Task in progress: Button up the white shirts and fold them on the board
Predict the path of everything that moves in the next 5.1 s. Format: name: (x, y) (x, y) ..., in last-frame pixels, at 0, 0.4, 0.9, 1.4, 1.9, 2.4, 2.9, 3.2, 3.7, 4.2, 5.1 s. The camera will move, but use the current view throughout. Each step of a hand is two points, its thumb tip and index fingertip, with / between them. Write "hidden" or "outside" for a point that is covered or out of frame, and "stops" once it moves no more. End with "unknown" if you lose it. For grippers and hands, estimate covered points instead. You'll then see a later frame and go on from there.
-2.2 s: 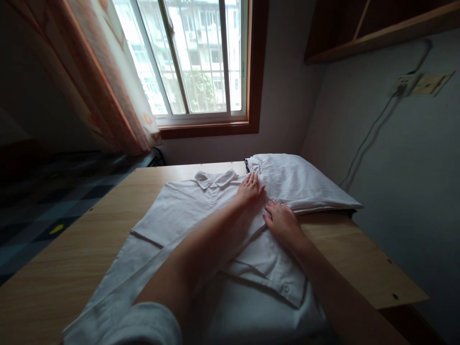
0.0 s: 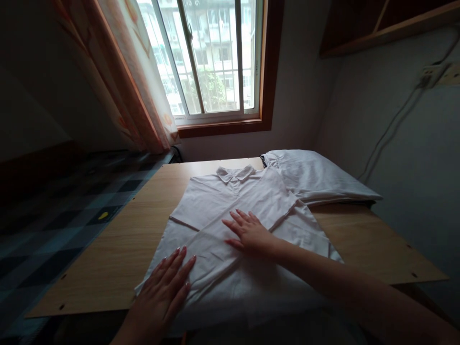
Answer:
white collared button-up shirt: (234, 245) (234, 245) (234, 245) (234, 245) (234, 245) (234, 245) (238, 241) (240, 240) (238, 238) (238, 238) (236, 234)
left hand: (186, 287)/(195, 260) (186, 288)/(195, 260) (186, 288)/(195, 261) (186, 288)/(195, 261) (186, 289)/(196, 261) (187, 290)/(196, 262) (223, 220)/(227, 213) (247, 199)/(246, 190) (248, 200)/(247, 190) (248, 200)/(247, 191) (233, 193)/(231, 188)
right hand: (226, 242)/(225, 221) (239, 233)/(237, 214) (258, 210)/(259, 197) (260, 198)/(263, 188) (257, 188)/(264, 180) (262, 176)/(261, 176) (250, 181)/(253, 186) (250, 182)/(250, 183) (249, 178)/(253, 173) (249, 174)/(252, 171) (245, 186)/(247, 180)

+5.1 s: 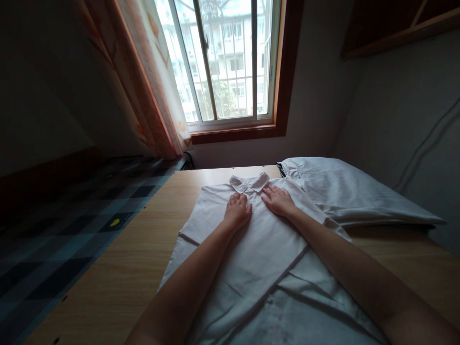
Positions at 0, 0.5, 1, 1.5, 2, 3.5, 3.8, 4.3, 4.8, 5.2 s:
white collared button-up shirt: (254, 257) (254, 257) (254, 257) (254, 257) (253, 249) (253, 250) (253, 249) stops
left hand: (250, 204)/(247, 198) (236, 196)/(234, 190) (237, 189)/(231, 183) (234, 186)/(228, 182) (240, 185)/(238, 179) (244, 186)/(236, 180) (245, 186)/(233, 179) (245, 187)/(240, 177) (239, 184)/(233, 176) (230, 183)/(228, 183)
right hand: (263, 196)/(264, 189) (263, 196)/(264, 188) (262, 196)/(263, 188) (263, 195)/(264, 187) (263, 195)/(266, 187) (257, 184)/(266, 176) (254, 186)/(266, 176) (254, 187)/(257, 178) (261, 181)/(261, 175) (274, 177)/(276, 179)

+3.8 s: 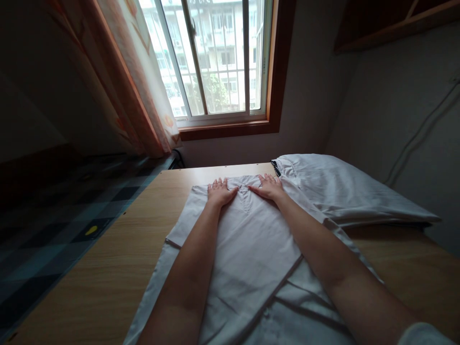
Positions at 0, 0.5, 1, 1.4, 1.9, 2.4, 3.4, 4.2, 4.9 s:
white collared button-up shirt: (248, 255) (247, 251) (247, 251) (248, 251) (249, 251) (249, 251) (253, 266) (259, 292) (249, 273)
left hand: (238, 187)/(225, 179) (238, 188)/(232, 177) (232, 184)/(225, 176) (221, 183)/(220, 184) (224, 179)/(220, 180) (226, 178)/(222, 184) (216, 180)/(214, 183) (212, 301)/(223, 286) (207, 256)/(215, 232)
right hand: (248, 186)/(260, 175) (248, 187)/(251, 177) (255, 181)/(255, 174) (268, 176)/(270, 179) (260, 176)/(267, 178) (259, 176)/(266, 180) (267, 167)/(269, 166) (315, 275)/(291, 262) (269, 234)/(255, 221)

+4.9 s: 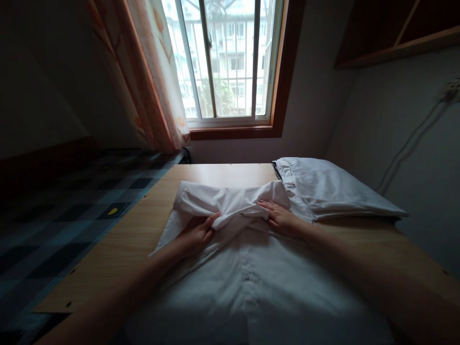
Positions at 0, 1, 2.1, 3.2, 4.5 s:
white collared button-up shirt: (246, 249) (245, 223) (245, 231) (247, 231) (242, 233)
left hand: (213, 230)/(220, 214) (222, 189)/(224, 187) (183, 263)/(179, 273) (173, 247)/(167, 257) (248, 277)/(264, 270)
right hand: (265, 219)/(253, 208) (264, 178)/(256, 177) (313, 234)/(301, 226) (314, 233)/(323, 244) (303, 219)/(308, 224)

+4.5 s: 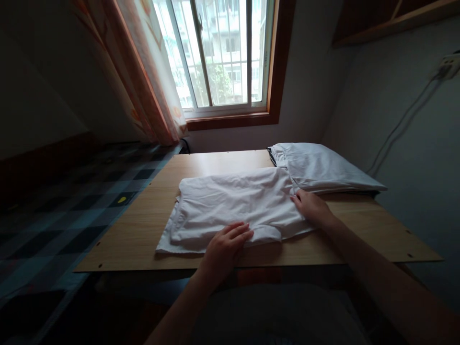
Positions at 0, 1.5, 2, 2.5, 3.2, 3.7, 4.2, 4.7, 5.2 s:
left hand: (241, 241)/(254, 235) (270, 239)/(282, 237) (272, 242)/(284, 239) (273, 241)/(284, 239) (273, 242)/(284, 239) (258, 227)/(268, 213) (184, 177)/(181, 184) (187, 177)/(185, 179) (183, 177)/(182, 179)
right hand: (292, 197)/(296, 201) (281, 170)/(280, 167) (284, 168)/(281, 162) (275, 165)/(277, 161) (280, 164)/(282, 163) (281, 164)/(283, 164) unknown

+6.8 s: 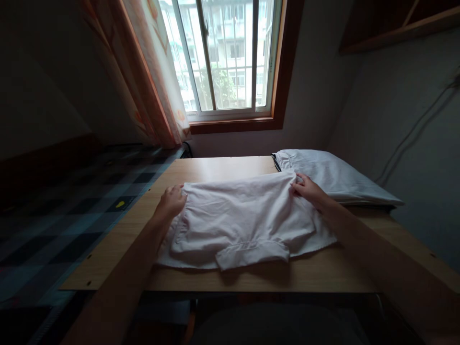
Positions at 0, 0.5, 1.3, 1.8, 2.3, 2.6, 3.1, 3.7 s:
left hand: (185, 195)/(183, 187) (192, 229)/(193, 220) (182, 231)/(179, 223) (188, 221)/(189, 210) (240, 229)/(237, 214) (239, 229)/(236, 214) (223, 229)/(219, 214) (214, 222)/(202, 207)
right hand: (291, 184)/(294, 175) (297, 202)/(299, 193) (304, 212)/(303, 210) (304, 214)/(302, 213) (303, 212)/(299, 206) (249, 218)/(246, 208) (269, 222)/(268, 208) (288, 221)/(287, 207)

